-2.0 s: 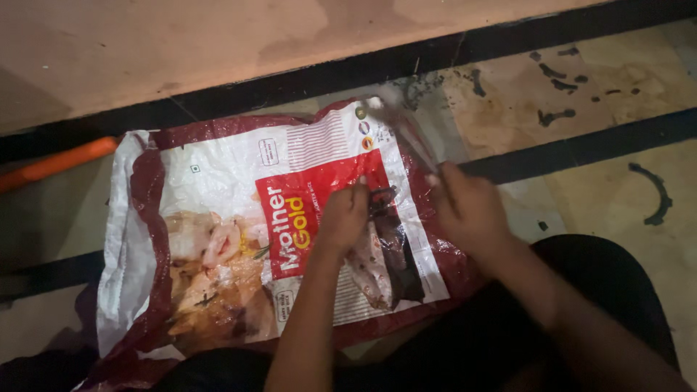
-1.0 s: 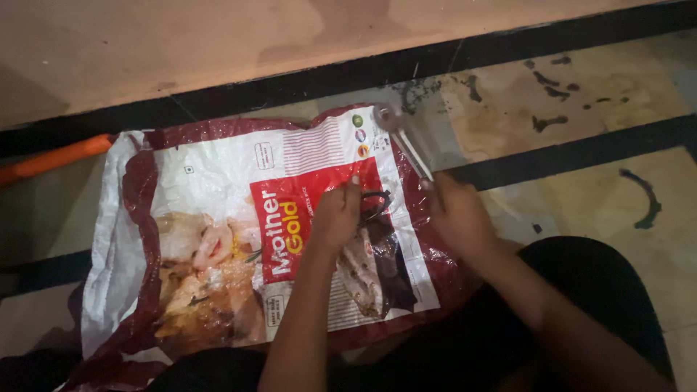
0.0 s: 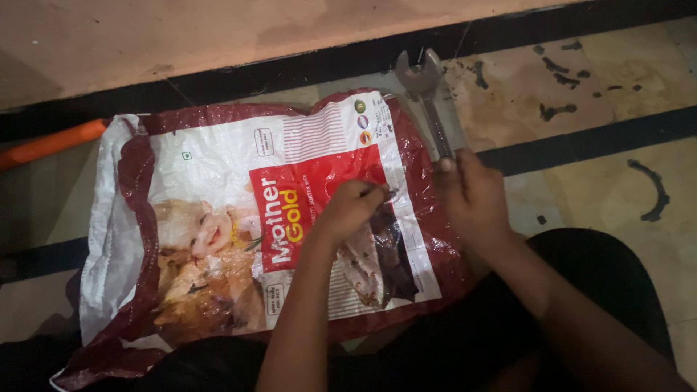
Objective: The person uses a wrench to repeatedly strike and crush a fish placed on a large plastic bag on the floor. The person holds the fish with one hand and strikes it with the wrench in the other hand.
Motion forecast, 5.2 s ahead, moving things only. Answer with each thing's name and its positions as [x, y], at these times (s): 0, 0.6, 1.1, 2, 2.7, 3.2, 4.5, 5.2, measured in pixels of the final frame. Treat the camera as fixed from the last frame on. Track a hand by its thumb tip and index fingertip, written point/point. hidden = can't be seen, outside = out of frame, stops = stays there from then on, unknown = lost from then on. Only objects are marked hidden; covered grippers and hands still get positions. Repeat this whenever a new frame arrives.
steel open-end wrench: [433, 122] [478, 145] [440, 194] [395, 202] [477, 166] [457, 148] [415, 186] [444, 157]
small dark curved piece: [384, 197] [382, 195] [381, 198] [374, 194] [377, 190] [379, 190] [382, 212] [384, 182]
Mother Gold plastic bag: [269, 225] [269, 225] [269, 225] [269, 225] [269, 225] [269, 225] [255, 240] [255, 234]
left hand: [383, 190]/[380, 206] [371, 172]/[369, 196] [373, 175]/[369, 198] [365, 169]/[372, 181] [367, 168]/[372, 191] [363, 165]/[368, 184] [366, 171]/[362, 188] [374, 171]/[371, 182]
right hand: [443, 162]/[447, 173] [463, 201]/[458, 199] [449, 212]/[447, 205] [413, 222]/[421, 196] [441, 211]/[441, 207] [457, 184]/[457, 193] [434, 229]/[434, 226] [453, 186]/[449, 203]

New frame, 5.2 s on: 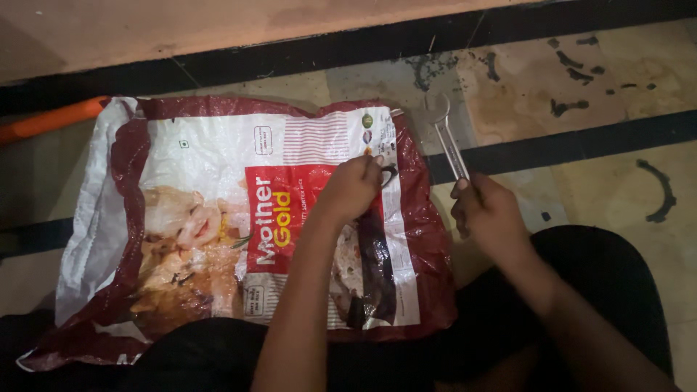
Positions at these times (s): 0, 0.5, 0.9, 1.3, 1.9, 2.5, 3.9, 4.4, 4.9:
steel open-end wrench: [452, 150] [404, 198] [465, 134] [413, 177] [431, 153] [424, 149] [383, 179] [381, 187] [414, 165]
small dark curved piece: [388, 174] [388, 191] [384, 171] [380, 168] [374, 162] [371, 162] [366, 175] [369, 183] [370, 179]
Mother Gold plastic bag: [256, 221] [256, 221] [256, 221] [256, 221] [289, 207] [268, 206] stops
left hand: [379, 162]/[375, 174] [374, 166]/[365, 180] [368, 159]/[366, 170] [366, 161]/[367, 168] [358, 148]/[359, 163] [353, 147]/[356, 165] [359, 159]/[359, 177] [362, 163]/[359, 184] [366, 164]/[361, 181]
right hand: [459, 181]/[455, 199] [419, 223]/[423, 219] [463, 170]/[464, 186] [416, 199]/[439, 188] [454, 162]/[445, 145] [430, 172]/[438, 163] [407, 212]/[408, 209] [398, 213]/[406, 218] [423, 198]/[421, 199]

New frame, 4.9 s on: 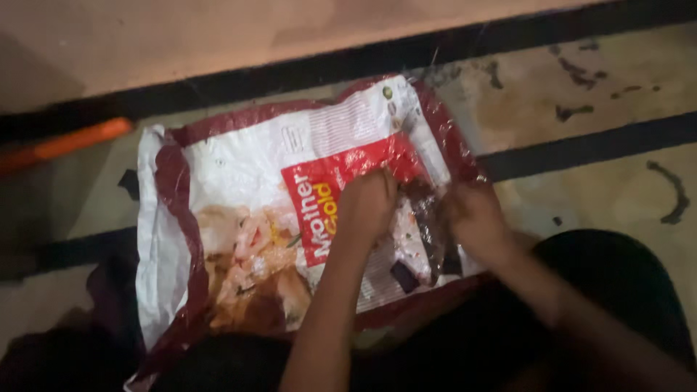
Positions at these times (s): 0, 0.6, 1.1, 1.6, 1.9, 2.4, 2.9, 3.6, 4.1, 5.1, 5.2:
steel open-end wrench: [433, 169] [508, 101] [516, 92] [434, 135] [416, 180] [461, 144] [415, 146] [459, 154] [420, 149] [423, 190] [424, 192]
small dark curved piece: [392, 184] [394, 180] [392, 164] [393, 170] [391, 182] [402, 176] [398, 174] [402, 179] [393, 180] [400, 183] [393, 181]
left hand: [388, 170]/[382, 186] [381, 158]/[379, 179] [382, 169]/[384, 172] [390, 177]/[390, 172] [386, 174]/[391, 174] [389, 169]/[390, 180] [386, 166]/[388, 181] [389, 163]/[391, 185] [376, 161]/[379, 189] [386, 165]/[389, 190] [381, 164]/[385, 190]
right hand: [445, 200]/[442, 201] [499, 150]/[483, 164] [500, 153]/[482, 158] [451, 184]/[451, 180] [442, 202]/[446, 206] [475, 184]/[471, 190] [442, 199]/[447, 197] [470, 185]/[467, 188] [441, 196]/[443, 199] [457, 230]/[452, 217] [451, 223]/[449, 216]

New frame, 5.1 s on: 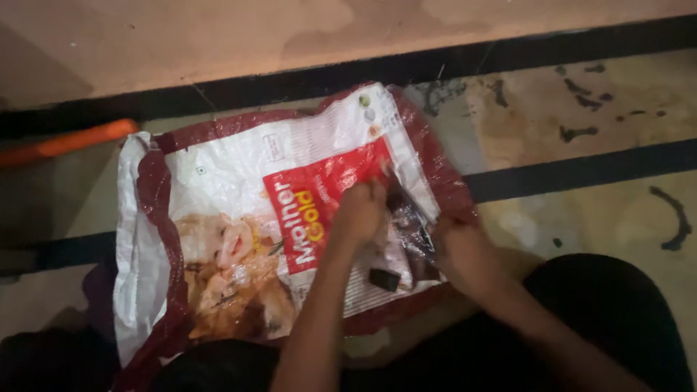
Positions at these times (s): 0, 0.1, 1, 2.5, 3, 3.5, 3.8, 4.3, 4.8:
steel open-end wrench: [412, 203] [414, 205] [403, 195] [502, 128] [470, 177] [503, 142] [471, 145] [459, 148] [415, 169]
small dark curved piece: [390, 196] [383, 193] [385, 190] [397, 196] [390, 198] [387, 191] [379, 186] stops
left hand: [375, 178]/[379, 202] [370, 177]/[375, 202] [377, 182]/[376, 199] [397, 194]/[398, 200] [386, 181]/[387, 208] [370, 176]/[381, 204] [357, 168]/[368, 197] [347, 173]/[363, 198] [352, 185]/[361, 206]
right hand: [445, 244]/[441, 231] [440, 236]/[439, 229] [428, 223]/[432, 217] [470, 193]/[462, 195] [456, 206]/[448, 211] [487, 173]/[477, 186] [464, 183]/[456, 193] [455, 185]/[450, 195] [428, 215]/[432, 216]

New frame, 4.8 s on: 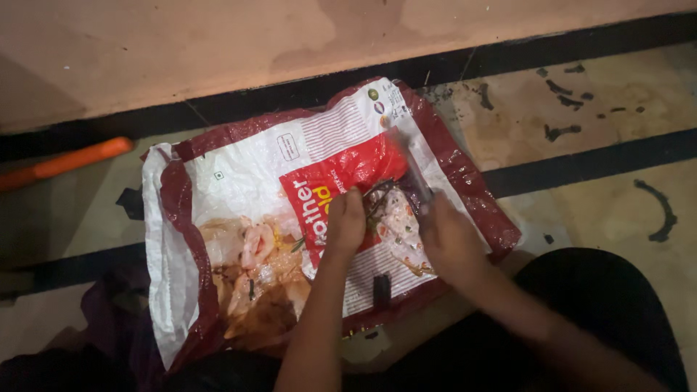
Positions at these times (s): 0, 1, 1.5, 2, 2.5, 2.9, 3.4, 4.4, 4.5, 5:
steel open-end wrench: [414, 172] [460, 148] [428, 169] [409, 198] [414, 206] [428, 171] [419, 199] [410, 198] [412, 200] [424, 170]
small dark curved piece: [377, 194] [389, 193] [391, 196] [387, 200] [386, 199] [397, 198] [389, 201] [393, 204] [392, 203] [392, 196]
Mother Gold plastic bag: [314, 224] [314, 224] [314, 224] [314, 224] [314, 224] [314, 224] [314, 224] [321, 228] [311, 238] [324, 226]
left hand: [353, 190]/[361, 211] [386, 200]/[390, 225] [386, 188]/[389, 217] [387, 193]/[386, 211] [402, 199]/[394, 203] [397, 191]/[396, 209] [404, 202]/[400, 200] [390, 189]/[390, 206] [390, 191]/[391, 204] [382, 196]/[391, 193]
right hand: [428, 216]/[432, 217] [468, 191]/[468, 189] [445, 203]/[453, 206] [429, 225]/[436, 226] [437, 233]/[434, 226] [442, 196]/[444, 202] [438, 226]/[443, 227] [439, 222]/[440, 220] [433, 228]/[440, 229] [438, 201]/[443, 210]

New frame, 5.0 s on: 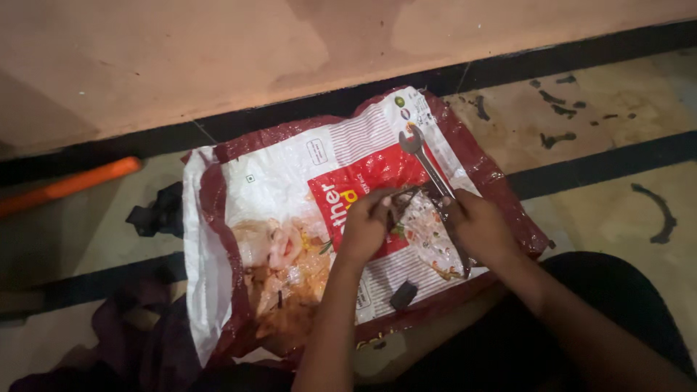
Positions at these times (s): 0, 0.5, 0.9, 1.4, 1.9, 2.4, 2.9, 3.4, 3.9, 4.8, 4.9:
steel open-end wrench: [431, 172] [480, 176] [427, 167] [441, 154] [437, 179] [456, 153] [422, 170] [455, 143] [430, 198] [451, 181] [436, 190]
left hand: [391, 198]/[399, 195] [397, 201]/[399, 212] [402, 195]/[399, 216] [391, 189]/[394, 215] [399, 189]/[400, 207] [393, 191]/[402, 205] [391, 194]/[395, 196] [394, 194]/[404, 199] [393, 182]/[395, 185] [406, 187]/[406, 192] [406, 187]/[405, 193]
right hand: [446, 201]/[452, 210] [465, 218]/[465, 203] [445, 199]/[452, 207] [453, 189]/[458, 194] [449, 211]/[452, 215] [460, 199]/[453, 206] [438, 212]/[440, 206] [462, 177]/[463, 187] [451, 224]/[456, 221] [453, 224]/[466, 203] [451, 218]/[460, 217]

